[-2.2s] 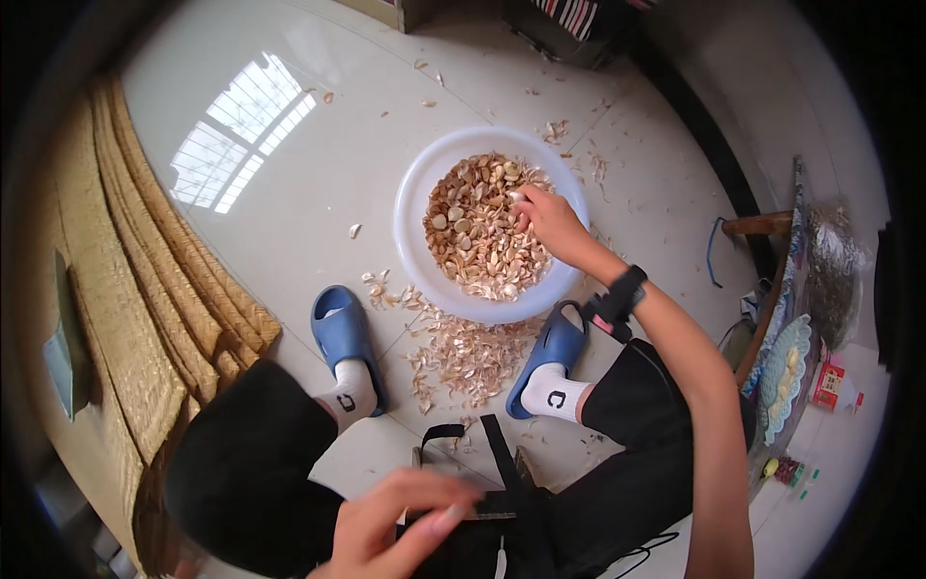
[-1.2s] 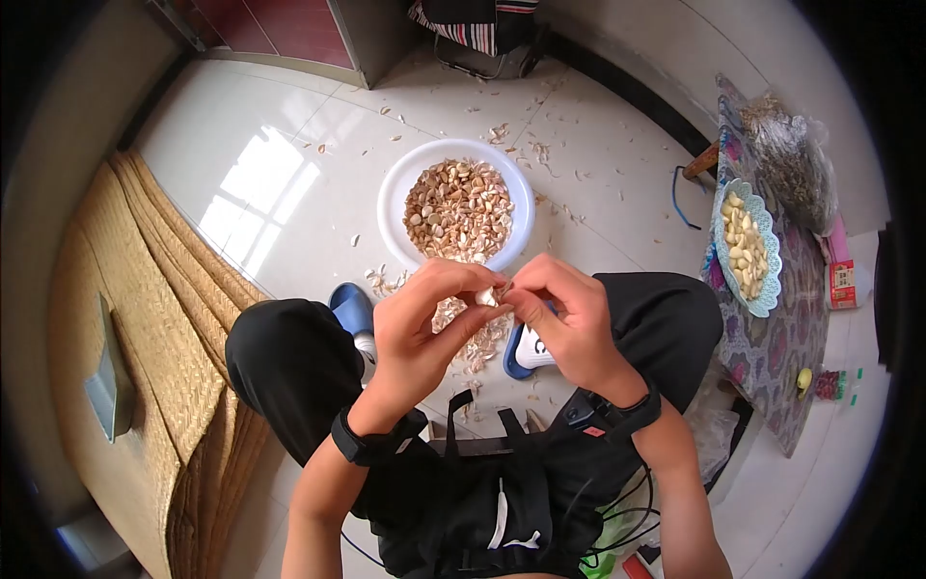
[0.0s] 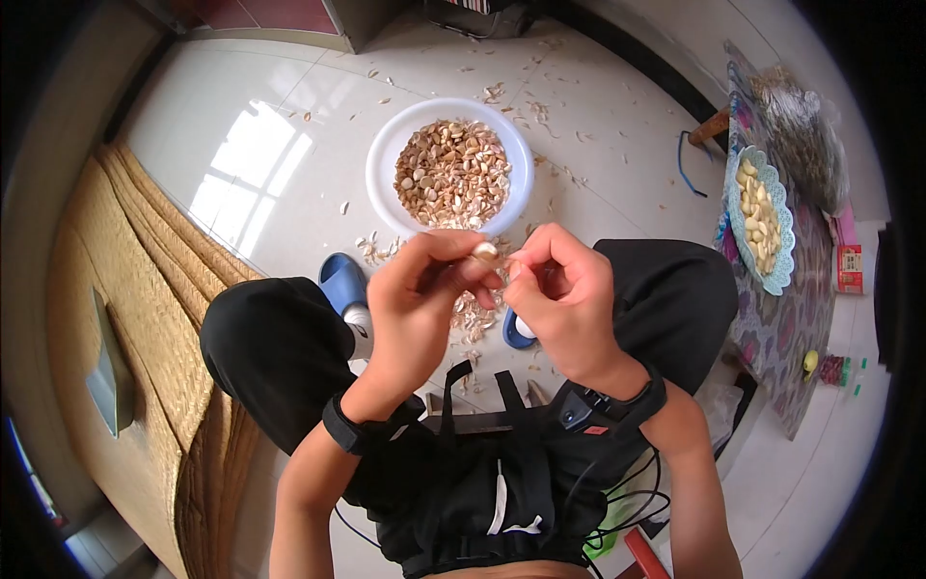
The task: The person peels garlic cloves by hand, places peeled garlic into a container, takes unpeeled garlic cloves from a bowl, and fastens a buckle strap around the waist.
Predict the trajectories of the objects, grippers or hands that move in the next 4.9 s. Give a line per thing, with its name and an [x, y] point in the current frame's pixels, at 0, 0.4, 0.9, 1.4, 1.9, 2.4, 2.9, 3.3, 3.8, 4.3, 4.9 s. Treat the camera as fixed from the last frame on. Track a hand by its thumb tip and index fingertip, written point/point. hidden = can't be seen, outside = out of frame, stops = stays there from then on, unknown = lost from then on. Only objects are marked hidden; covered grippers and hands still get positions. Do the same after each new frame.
garlic clove: [485, 253] [436, 225] [486, 252] [484, 257] [478, 250] [470, 261] [463, 265] [452, 270] [454, 252] [471, 255] [463, 288]
left hand: [475, 260]/[477, 243] [419, 225]/[439, 198] [473, 256]/[482, 239] [466, 264]/[473, 252] [472, 261]/[475, 240] [459, 274]/[465, 250] [450, 268]/[451, 261] [437, 272]/[441, 256] [453, 263]/[452, 247] [457, 263]/[462, 240] [447, 270]/[447, 260]
right hand: [503, 274]/[520, 276] [489, 297]/[504, 293] [512, 258]/[507, 246] [502, 263]/[489, 252] [509, 251]/[491, 250] [494, 263]/[480, 261] [486, 264]/[467, 263] [476, 265]/[451, 256] [476, 265]/[462, 246] [493, 269]/[489, 247] [475, 283]/[480, 268]

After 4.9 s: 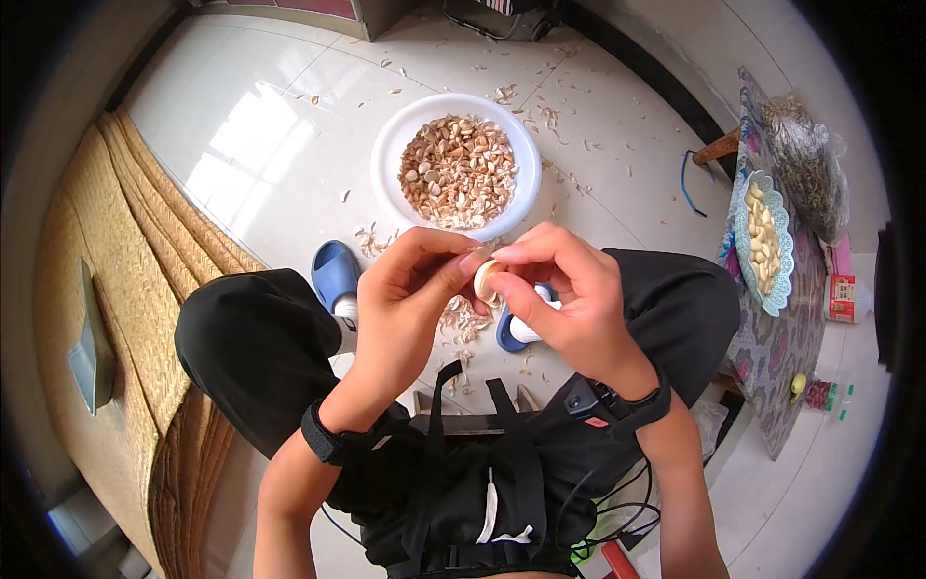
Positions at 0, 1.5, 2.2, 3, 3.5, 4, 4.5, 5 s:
garlic clove: [488, 279] [506, 294] [514, 305] [508, 298] [517, 282] [500, 266] [496, 262] [507, 260]
left hand: [472, 259]/[472, 249] [475, 297]/[498, 265] [465, 308]/[500, 279] [474, 306]/[495, 273] [482, 299]/[504, 263] [476, 275]/[489, 246] [480, 269]/[485, 242] [474, 258]/[498, 242]
right hand: [502, 275]/[508, 260] [529, 305]/[522, 287] [520, 302]/[522, 291] [519, 304]/[521, 297] [520, 289]/[528, 274] [525, 271]/[518, 250] [541, 280]/[534, 262] [532, 275]/[536, 256]

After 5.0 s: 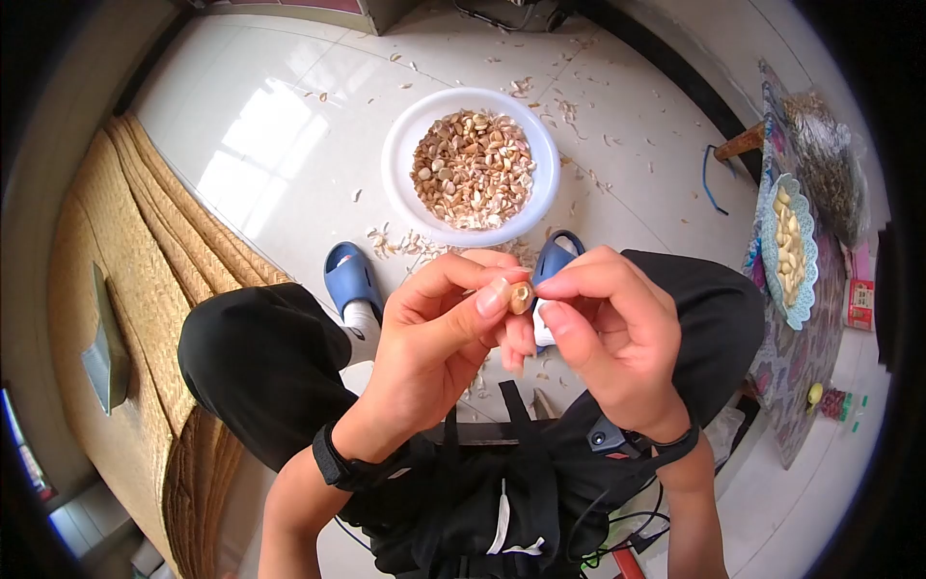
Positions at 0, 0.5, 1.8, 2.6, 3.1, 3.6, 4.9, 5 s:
garlic clove: [519, 297] [525, 308] [515, 321] [499, 298] [482, 300] [490, 289] [501, 285] [505, 291]
left hand: [482, 295]/[510, 276] [496, 299]/[497, 254] [492, 294]/[514, 268] [477, 297]/[507, 268] [459, 293]/[496, 261] [483, 311]/[486, 268] [494, 290]/[501, 262] [494, 292]/[505, 266]
right hand: [548, 309]/[554, 290] [542, 323]/[541, 296] [516, 327]/[537, 321] [549, 334]/[559, 330] [549, 337]/[569, 335] [522, 303]/[526, 292] [548, 316]/[565, 315] [549, 316]/[568, 310]

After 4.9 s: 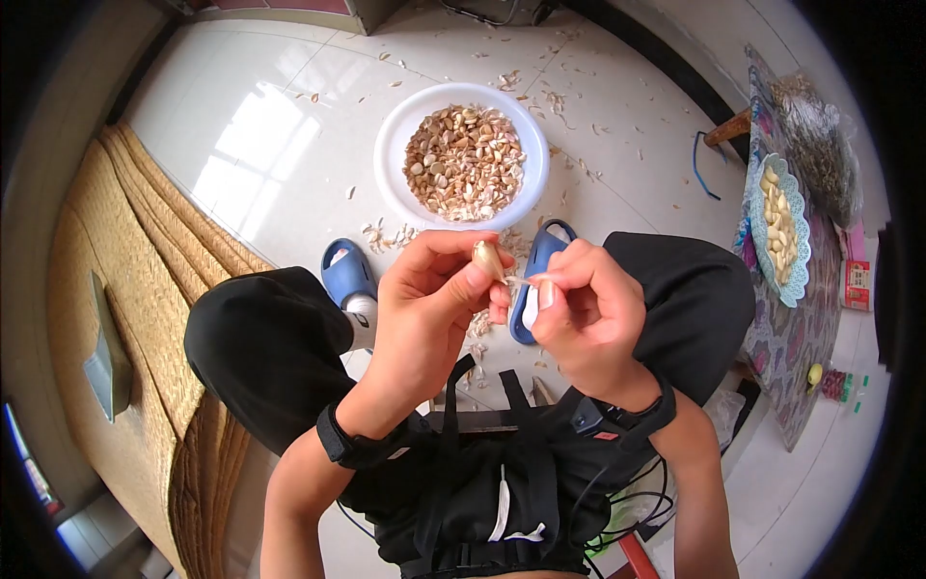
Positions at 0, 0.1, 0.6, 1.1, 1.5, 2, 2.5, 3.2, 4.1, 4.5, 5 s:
garlic clove: [488, 261] [492, 266] [484, 263] [514, 285] [510, 289] [494, 301] [507, 309] [500, 303] [479, 265] [501, 290] [504, 294]
left hand: [480, 265]/[486, 239] [481, 267]/[491, 243] [472, 267]/[493, 236] [502, 295]/[506, 277] [495, 300]/[499, 283] [481, 305]/[487, 297] [502, 308]/[497, 300] [490, 311]/[487, 294] [450, 265]/[472, 239] [474, 284]/[489, 275] [484, 292]/[484, 281]
right hand: [534, 290]/[551, 287] [535, 289]/[553, 282] [533, 280]/[541, 271] [539, 278]/[526, 268] [539, 284]/[522, 275] [505, 311]/[513, 296] [519, 312]/[529, 301] [521, 304]/[526, 291] [538, 287]/[548, 275] [527, 287]/[523, 274] [512, 296]/[526, 287]

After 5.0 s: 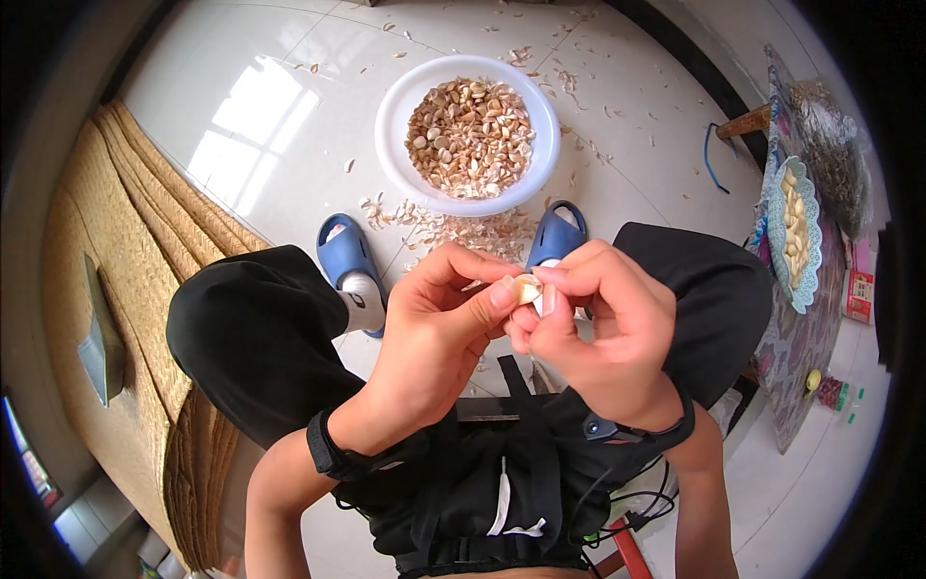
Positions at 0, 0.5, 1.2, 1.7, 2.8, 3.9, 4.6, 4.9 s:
garlic clove: [527, 289] [538, 294] [502, 262] [423, 217] [522, 272] [526, 275] [526, 268] [503, 247]
left hand: [503, 286]/[504, 273] [511, 287]/[533, 263] [513, 284]/[516, 234] [437, 235]/[438, 165] [485, 276]/[512, 256] [487, 270]/[525, 245] [514, 269]/[535, 249] [482, 258]/[518, 236]
right hand: [535, 291]/[552, 283] [564, 298]/[578, 282] [563, 290]/[557, 279] [520, 312]/[526, 301] [526, 281]/[546, 280] [557, 270]/[528, 272] [558, 275]/[566, 278] [560, 268]/[569, 274]

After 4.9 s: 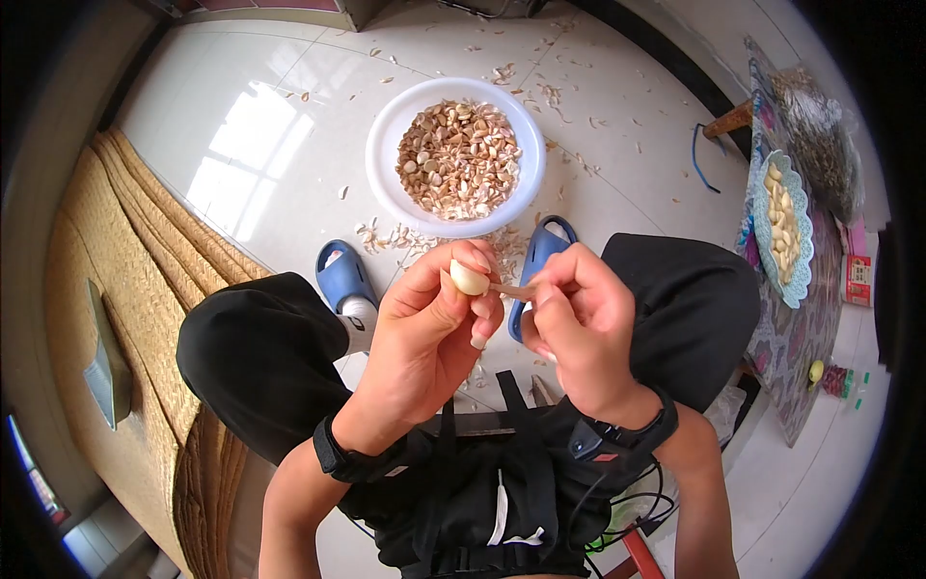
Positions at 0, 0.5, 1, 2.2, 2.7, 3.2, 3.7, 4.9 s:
garlic clove: [467, 276] [442, 287] [487, 307] [483, 333] [467, 326] [474, 324] [470, 318] [476, 297]
left hand: [449, 288]/[481, 265] [428, 304]/[457, 271] [477, 316]/[482, 287] [457, 328]/[478, 311] [444, 318]/[448, 291] [445, 314]/[454, 288] [446, 313]/[446, 280] [464, 304]/[479, 269]
right hand: [529, 290]/[538, 295] [539, 270]/[547, 274] [515, 309]/[504, 290] [501, 329]/[498, 337] [497, 333]/[485, 334] [496, 337]/[486, 327] [496, 326]/[502, 315] [505, 308]/[511, 297]

